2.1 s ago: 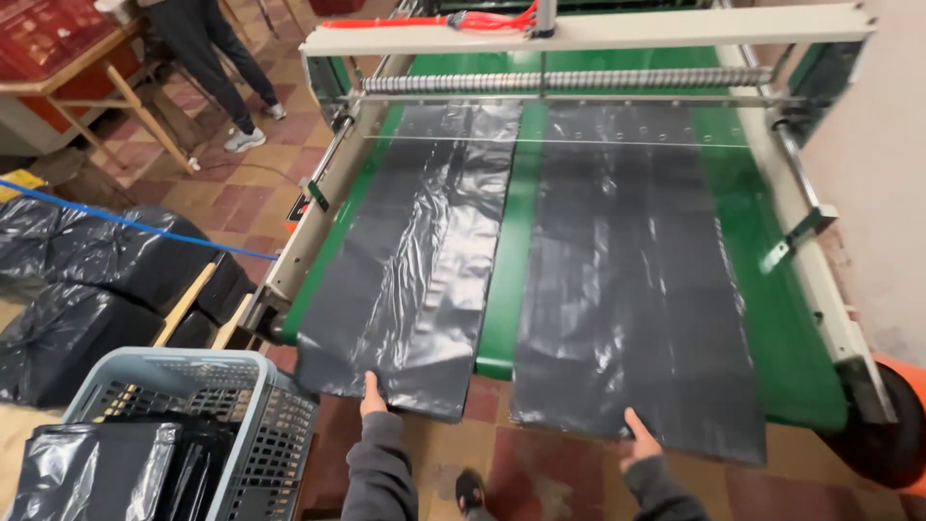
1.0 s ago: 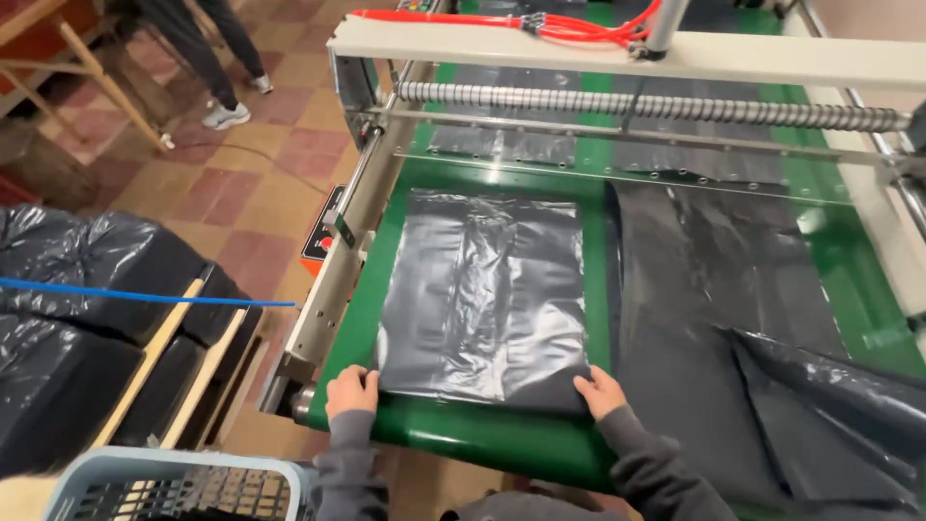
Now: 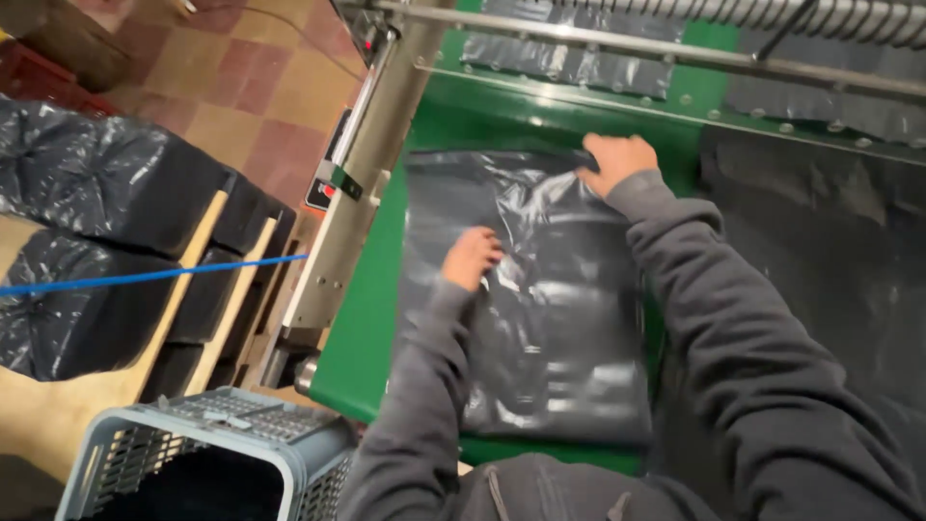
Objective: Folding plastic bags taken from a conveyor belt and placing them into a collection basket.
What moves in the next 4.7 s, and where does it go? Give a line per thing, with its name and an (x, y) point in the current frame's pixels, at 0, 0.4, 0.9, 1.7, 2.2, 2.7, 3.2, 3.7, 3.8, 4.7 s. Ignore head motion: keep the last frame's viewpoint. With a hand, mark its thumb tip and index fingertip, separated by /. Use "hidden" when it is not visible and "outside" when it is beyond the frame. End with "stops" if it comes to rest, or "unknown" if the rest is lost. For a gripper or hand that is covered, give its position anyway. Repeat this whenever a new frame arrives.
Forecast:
black plastic bag stack: (528, 297) (534, 353) (559, 377) (583, 411) (639, 418) stops
black plastic bag stack: (825, 275) (825, 275) (825, 275) (816, 350) (747, 306) (746, 317) (725, 271) (725, 324) (725, 320) (752, 363)
left hand: (476, 233)/(494, 228) (388, 263)/(433, 271) (467, 421)/(464, 423) (492, 363)/(475, 339) (753, 340)/(756, 297) (750, 314)/(751, 298) (651, 323)/(615, 316) (708, 398)/(688, 361) (804, 391)/(789, 347) (667, 278)/(642, 283)
right hand: (578, 174)/(595, 156) (629, 396)/(609, 381) (501, 451)/(500, 393) (686, 502)/(692, 465) (911, 451)/outside outside (919, 177)/outside (903, 210)/(919, 197) (876, 213)/(892, 173) (912, 476)/(905, 458)

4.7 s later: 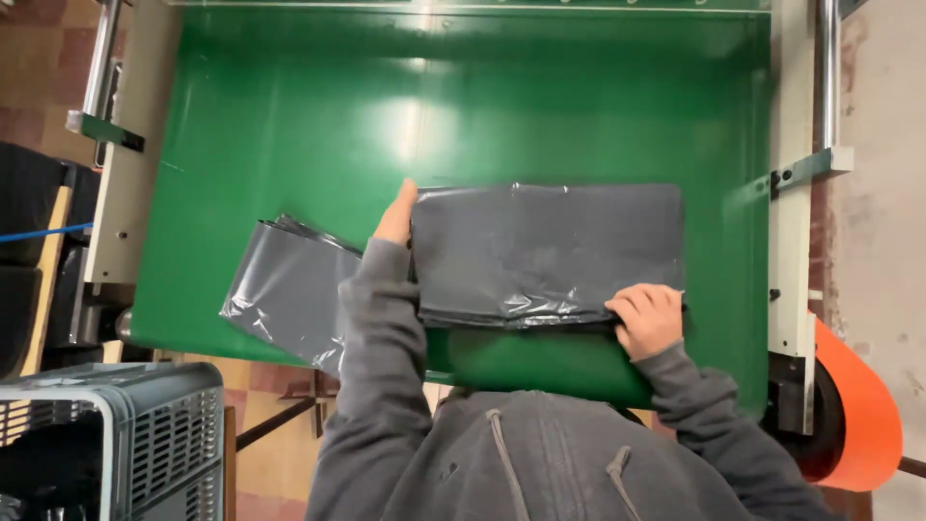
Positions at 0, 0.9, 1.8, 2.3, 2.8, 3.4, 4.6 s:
black plastic bag stack: (294, 294) (294, 294) (318, 339) (330, 360) outside outside hidden
black plastic bag stack: (547, 255) (656, 260) (373, 296) (362, 318) outside outside outside
left hand: (407, 175)/(410, 189) (598, 206)/(574, 238) (310, 275)/(295, 276) (316, 263)/(316, 265) outside outside (309, 449)/(303, 473)
right hand: (619, 318)/(607, 302) (698, 319)/(690, 310) (469, 278)/(486, 276) (429, 283)/(433, 228) (102, 422)/(94, 397) outside (490, 413)/(494, 438)

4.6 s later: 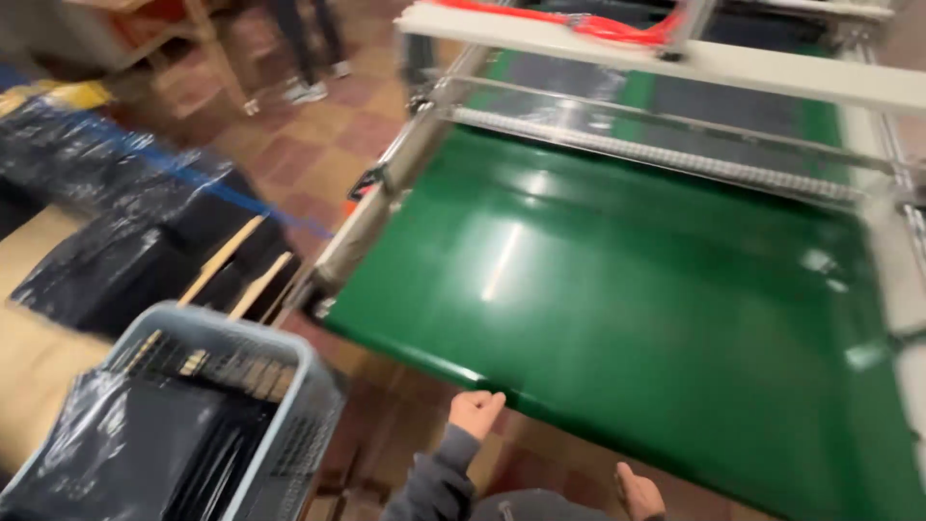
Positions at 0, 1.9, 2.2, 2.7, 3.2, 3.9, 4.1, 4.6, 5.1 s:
black plastic bag stack: (557, 94) hidden (536, 238) (548, 207) (538, 230) (556, 242) (553, 237) (570, 246) (591, 299)
black plastic bag stack: (723, 116) (743, 296) (757, 336) stops
right hand: (621, 463)/(619, 495) (908, 346)/(861, 311) (596, 317)/(590, 319) (599, 314)/(602, 326) (617, 276)/(638, 273) (597, 220)/(600, 206) (612, 275)/(601, 273) (550, 355)/(557, 318) (584, 374)/(578, 384)

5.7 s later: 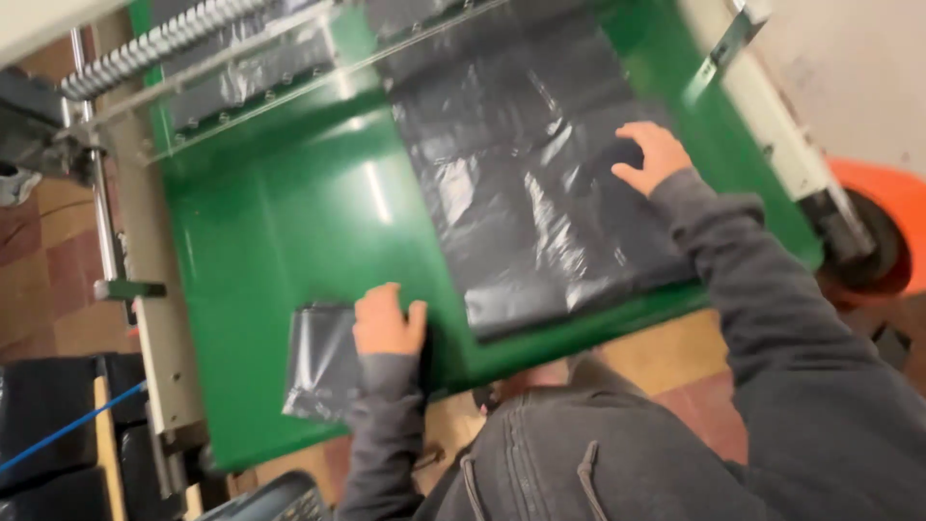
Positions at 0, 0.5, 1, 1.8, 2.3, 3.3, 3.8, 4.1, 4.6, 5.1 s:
black plastic bag stack: (333, 362) (410, 285) (410, 285) (410, 285) (410, 285) (410, 285) (410, 285) (419, 331) (430, 391) outside
black plastic bag stack: (543, 174) (538, 160) (537, 131) (552, 184) (579, 183) (694, 163) (722, 149) (476, 286) (471, 303) outside
left hand: (418, 312)/(392, 293) (484, 281)/(448, 272) (475, 251)/(448, 249) (511, 154)/(519, 144) (411, 191)/(445, 188) (642, 123)/(617, 159) (648, 200)/(627, 201) (389, 313)/(376, 325) (410, 336)/(397, 330) outside
right hand: (608, 178)/(613, 141) (631, 116)/(636, 96) outside (541, 57)/(540, 41) (670, 173)/(654, 166) (764, 188)/(748, 198) (727, 177)/(721, 171) (542, 296)/(537, 277) (479, 292)/(459, 245) outside

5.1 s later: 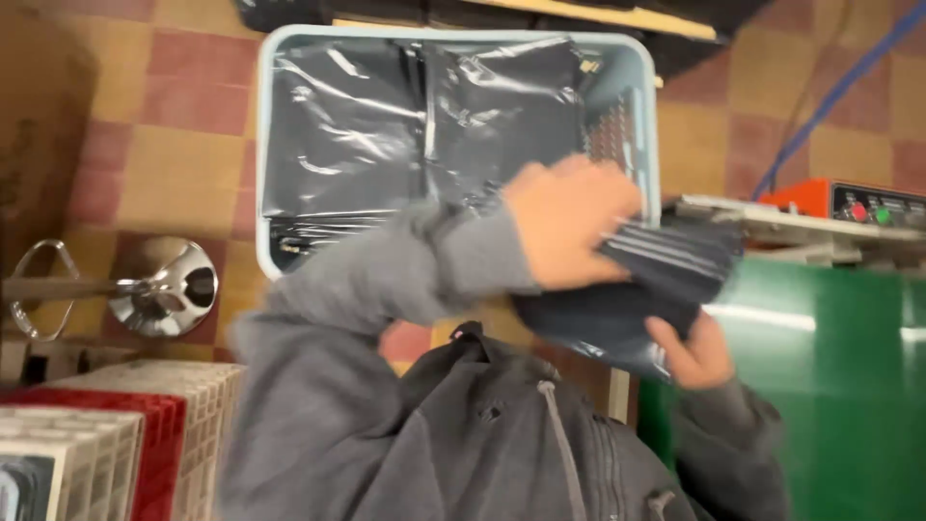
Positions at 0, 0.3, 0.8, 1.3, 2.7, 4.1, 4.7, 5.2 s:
black plastic bag stack: (629, 297) (346, 50) (372, 63) hidden hidden hidden hidden hidden
black plastic bag stack: (629, 289) (362, 62) (379, 92) hidden hidden hidden hidden hidden
black plastic bag stack: hidden hidden hidden hidden outside (925, 466) (865, 427) (831, 421)
left hand: (629, 254)/(626, 215) outside outside outside (646, 410)/(632, 409) outside (752, 290)/(736, 282) (879, 315)/(857, 285)
right hand: (655, 329)/(657, 302) (408, 125)/(412, 95) (394, 129)/(408, 88) (571, 348)/(573, 325) outside outside outside outside

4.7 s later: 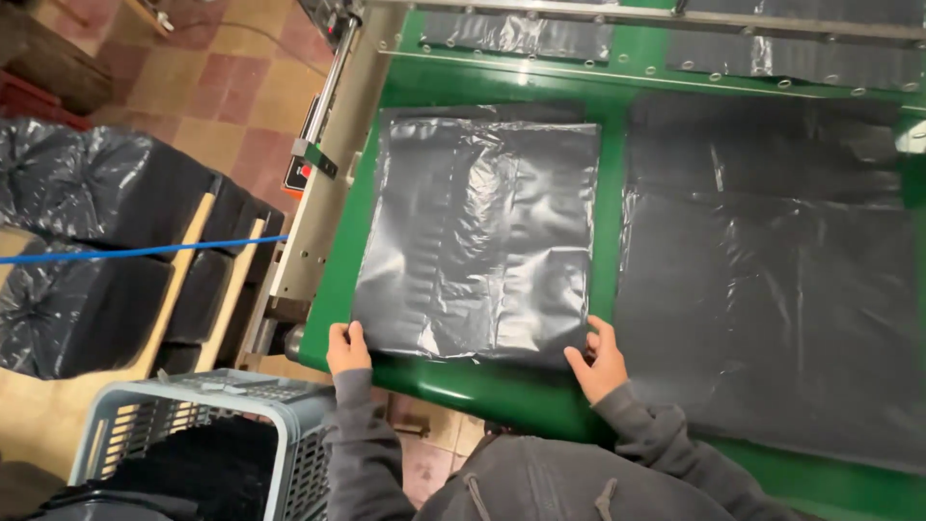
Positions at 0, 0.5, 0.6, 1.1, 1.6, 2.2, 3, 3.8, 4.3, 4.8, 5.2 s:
black plastic bag stack: (480, 239) (485, 248) (474, 243) (478, 245) (474, 299) (496, 319) (548, 346) (599, 327) stops
black plastic bag stack: (767, 275) (767, 275) (767, 275) (767, 275) (767, 275) (767, 275) (749, 261) (813, 269) (793, 264) (822, 281) (798, 313)
left hand: (355, 321)/(353, 327) (384, 226)/(365, 231) (373, 216)/(362, 219) (451, 214)/(445, 214) (343, 235)/(371, 233) (464, 406)/(453, 396) (600, 368)/(574, 342) (660, 338)/(648, 335) (788, 280)/(785, 246) (653, 207)/(689, 226) (671, 296)/(635, 261)
right hand: (570, 351)/(589, 320) (575, 277)/(592, 241) (563, 216)/(575, 179) (528, 144)/(540, 125) (550, 353)/(535, 348) (480, 400)/(468, 375) (885, 394)/outside outside (851, 159)/(868, 127) outside (879, 390)/(876, 362)

